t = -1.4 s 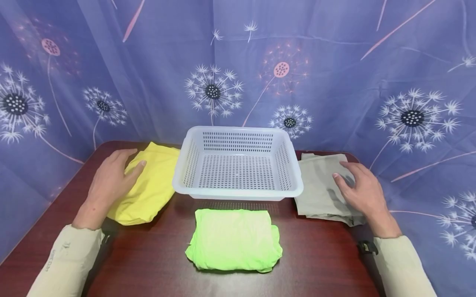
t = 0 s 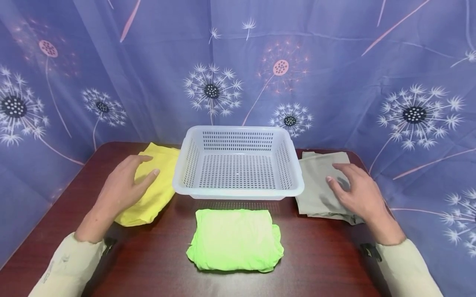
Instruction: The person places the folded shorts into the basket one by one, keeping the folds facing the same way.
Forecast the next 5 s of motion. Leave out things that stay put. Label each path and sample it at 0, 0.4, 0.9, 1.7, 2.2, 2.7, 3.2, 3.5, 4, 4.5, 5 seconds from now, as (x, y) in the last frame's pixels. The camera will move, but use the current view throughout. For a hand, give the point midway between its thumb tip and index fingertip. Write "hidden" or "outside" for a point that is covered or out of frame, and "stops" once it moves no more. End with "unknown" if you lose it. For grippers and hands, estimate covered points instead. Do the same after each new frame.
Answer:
left hand: (156, 165) (157, 169) (161, 180) (173, 194) (181, 200) (189, 210) (198, 213) (203, 215) (203, 219) (205, 224) (206, 230)
right hand: (332, 172) (329, 176) (324, 182) (317, 191) (310, 197) (303, 204) (295, 209) (289, 215) (285, 218) (281, 232) (274, 226)

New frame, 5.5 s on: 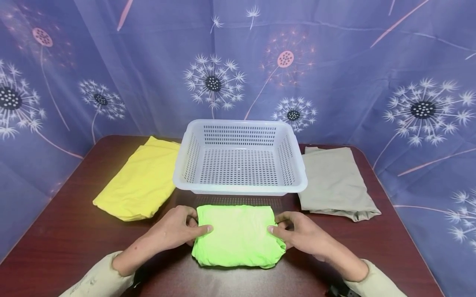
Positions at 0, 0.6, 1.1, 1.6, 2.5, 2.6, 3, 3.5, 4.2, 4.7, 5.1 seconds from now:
folded neon green shorts: (238, 236) (238, 237) (239, 237) (239, 237) (241, 237) (241, 237) (242, 236) (243, 233) (244, 228) (245, 223) (247, 218)
left hand: (208, 228) (210, 227) (208, 229) (209, 229) (209, 223) (210, 223) (211, 222) (211, 221) (213, 209) (213, 204) (217, 201)
right hand: (273, 226) (270, 227) (270, 226) (271, 227) (276, 227) (276, 227) (278, 226) (278, 223) (280, 217) (281, 214) (283, 210)

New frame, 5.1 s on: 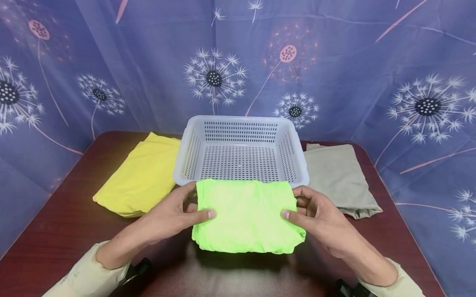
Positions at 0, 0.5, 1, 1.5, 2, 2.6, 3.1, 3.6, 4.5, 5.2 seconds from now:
folded neon green shorts: (248, 216) (247, 210) (248, 203) (249, 196) (248, 189) (250, 183) (250, 177) (252, 170) (252, 158) (249, 155)
left hand: (218, 198) (218, 193) (219, 188) (221, 182) (221, 174) (222, 171) (222, 169) (222, 162) (220, 149) (218, 146)
right hand: (285, 208) (286, 201) (287, 195) (287, 189) (283, 181) (284, 174) (286, 168) (289, 160) (288, 147) (284, 143)

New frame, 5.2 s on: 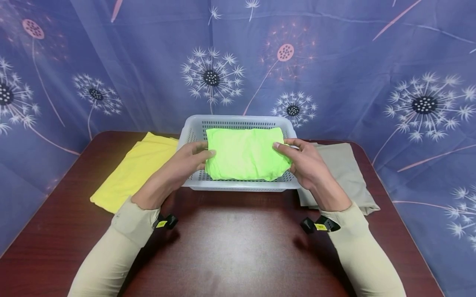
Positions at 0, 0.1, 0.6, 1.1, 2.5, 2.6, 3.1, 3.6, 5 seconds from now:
folded neon green shorts: (247, 154) (247, 154) (244, 156) (243, 158) (241, 164) stops
left hand: (216, 146) (215, 146) (217, 146) (218, 154) (216, 166) (217, 166) (216, 165) (215, 166) (215, 155)
right hand: (281, 142) (280, 142) (276, 146) (272, 149) (268, 159) (268, 159) (267, 160) (268, 159) (272, 154)

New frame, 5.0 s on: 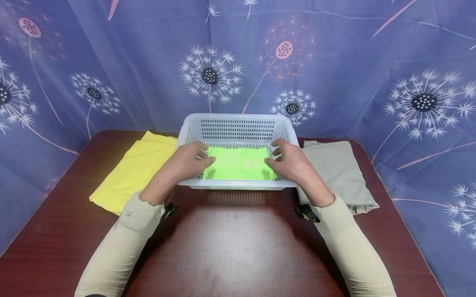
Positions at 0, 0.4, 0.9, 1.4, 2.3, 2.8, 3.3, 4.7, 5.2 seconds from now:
left hand: (214, 154) (212, 153) (208, 155) (208, 160) (200, 177) (195, 183) stops
right hand: (271, 153) (276, 150) (286, 145) (303, 144) (319, 152) (328, 159) (328, 166) (333, 173) (335, 176)

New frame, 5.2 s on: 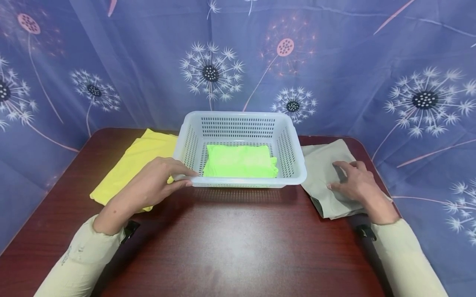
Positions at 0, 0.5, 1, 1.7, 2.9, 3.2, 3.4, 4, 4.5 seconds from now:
folded gray shorts: (338, 179) (339, 183) (339, 186) (340, 195) (342, 201) (342, 202) (342, 204) (342, 208) (343, 212)
right hand: (335, 174) (336, 178) (337, 181) (338, 189) (338, 197) (338, 199) (339, 200) (339, 205) (339, 209)

